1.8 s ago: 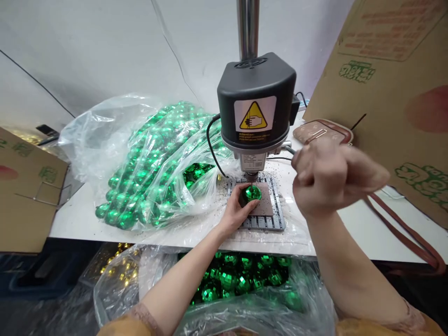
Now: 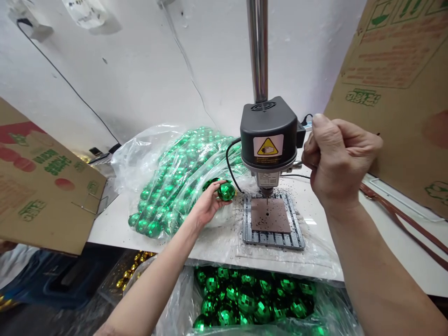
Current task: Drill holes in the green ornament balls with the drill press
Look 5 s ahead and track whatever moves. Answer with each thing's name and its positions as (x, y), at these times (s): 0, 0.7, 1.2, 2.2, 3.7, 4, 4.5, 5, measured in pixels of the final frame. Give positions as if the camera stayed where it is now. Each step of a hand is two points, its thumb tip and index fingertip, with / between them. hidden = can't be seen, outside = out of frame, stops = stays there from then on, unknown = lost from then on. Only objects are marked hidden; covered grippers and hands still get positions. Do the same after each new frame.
green faceted ornament ball: (226, 191) (252, 207) (261, 204) (268, 208) (269, 209) (256, 224) hidden hidden
drill press feed lever: (308, 159) (311, 158) (312, 159) (311, 164) (306, 174) (308, 160) stops
left hand: (222, 183)/(226, 182) (255, 202)/(251, 195) (266, 203)/(259, 196) (274, 216)/(266, 201) (274, 217)/(265, 201) (262, 231)/(256, 218) (217, 225)/(226, 220) (221, 190)/(224, 185)
right hand: (313, 118)/(308, 152) (316, 117)/(312, 153) (318, 116)/(312, 153) (320, 132)/(315, 168) (316, 173)/(322, 202) (319, 125)/(314, 158) (319, 132)/(314, 165) (319, 133)/(315, 166)

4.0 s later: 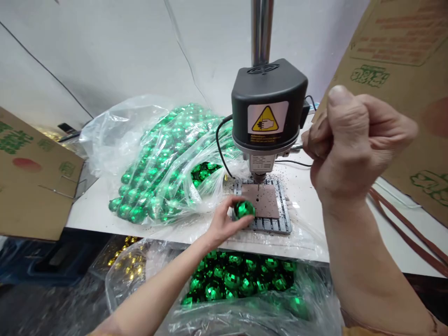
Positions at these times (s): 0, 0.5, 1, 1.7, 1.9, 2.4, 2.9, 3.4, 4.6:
green faceted ornament ball: hidden hidden hidden (234, 188) (245, 190) (252, 190) (257, 194) stops
drill press feed lever: (311, 140) (306, 144) (309, 144) (312, 145) (315, 144) (317, 144) (315, 143) (311, 150) (310, 153)
left hand: (250, 217)/(245, 205) (204, 211)/(214, 207) (210, 175)/(213, 170) (231, 180)/(234, 177) (246, 188)/(243, 180) (255, 195)/(250, 182) (264, 202)/(256, 186) stops
right hand: (333, 91)/(320, 138) (332, 102)/(318, 146) (332, 103)/(319, 149) (339, 99)/(319, 151) (336, 102)/(318, 151) (339, 101)/(319, 152) (334, 104)/(319, 152) (335, 126)/(316, 170) (334, 122)/(321, 166)

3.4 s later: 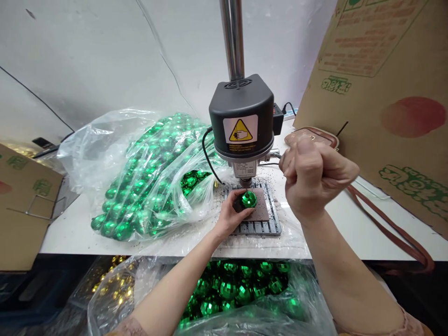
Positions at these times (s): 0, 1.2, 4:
left hand: (255, 208)/(246, 192) (255, 208)/(246, 192) outside
right hand: (299, 136)/(291, 175) (300, 132)/(295, 171) (295, 101)/(288, 145)

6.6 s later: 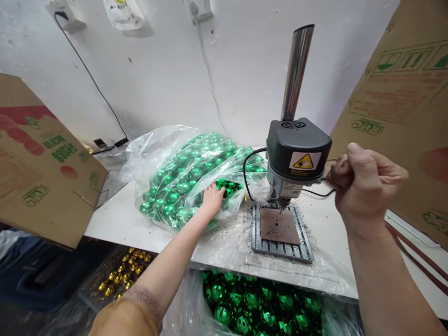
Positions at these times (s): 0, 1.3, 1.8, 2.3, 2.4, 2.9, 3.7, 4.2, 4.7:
green faceted ornament ball: hidden (264, 211) (270, 209) (275, 212) (276, 212) (278, 216) stops
drill press feed lever: (336, 175) (338, 171) (339, 170) (339, 170) (340, 169) (338, 170) (334, 184) (329, 188) (333, 185)
left hand: (222, 197)/(224, 188) (263, 205)/(262, 201) (273, 212)/(268, 201) (278, 220)/(271, 204) (279, 221)/(272, 205) (283, 224)/(276, 208) (287, 225)/(278, 209) stops
right hand: (346, 147)/(342, 172) (351, 143)/(345, 172) (352, 142)/(345, 173) (354, 141)/(344, 171) (353, 141)/(344, 171) (352, 142)/(344, 172) (353, 170)/(342, 199) (346, 191)/(353, 216) (344, 176)/(342, 204)

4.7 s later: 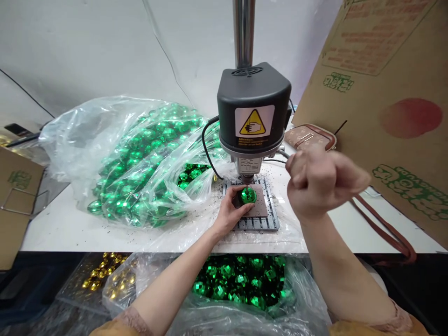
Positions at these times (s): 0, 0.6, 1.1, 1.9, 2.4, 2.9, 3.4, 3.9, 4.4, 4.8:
green faceted ornament ball: hidden hidden hidden (204, 175) (231, 192) (240, 191) (248, 196) stops
drill press feed lever: (292, 160) (297, 149) (295, 145) (297, 144) (301, 146) (303, 148) (302, 146) (296, 154) (291, 161) (289, 163)
left hand: (254, 203)/(246, 187) (251, 326)/(266, 306) (198, 174)/(199, 168) (201, 170)/(202, 164) (234, 193)/(228, 182) (244, 196)/(239, 182) (253, 202)/(246, 187) stops
right hand: (304, 147)/(301, 181) (318, 103)/(306, 146) (314, 106)/(302, 151) (316, 105)/(304, 150) (321, 101)/(304, 150) (324, 101)/(306, 148) (322, 103)/(304, 148) (320, 131)/(301, 170) (306, 160)/(308, 192) (297, 179)/(305, 199)

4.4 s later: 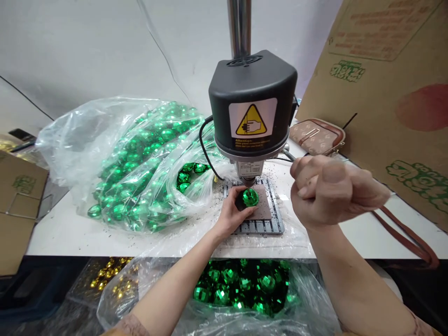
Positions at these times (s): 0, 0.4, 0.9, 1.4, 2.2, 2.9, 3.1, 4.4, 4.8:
green faceted ornament ball: (250, 198) (250, 197) (250, 197) (226, 206) (214, 215) (207, 222) (208, 223) (228, 224) (230, 225)
drill press feed lever: (297, 163) (294, 165) (301, 160) (304, 131) stops
left hand: (256, 207)/(246, 190) (256, 207)/(246, 190) (257, 205)/(247, 190) (237, 213)/(222, 199) (228, 220)/(210, 211) (221, 224)/(204, 222) (221, 226)/(210, 222) (239, 233)/(223, 226) (240, 233)/(223, 227)
right hand: (317, 164)/(318, 199) (304, 185)/(313, 206) (320, 140)/(315, 181) (308, 69)/(311, 116) (319, 67)/(312, 116) (318, 66)/(307, 118) (319, 64)/(307, 117) (324, 61)/(311, 119) (325, 62)/(310, 120)

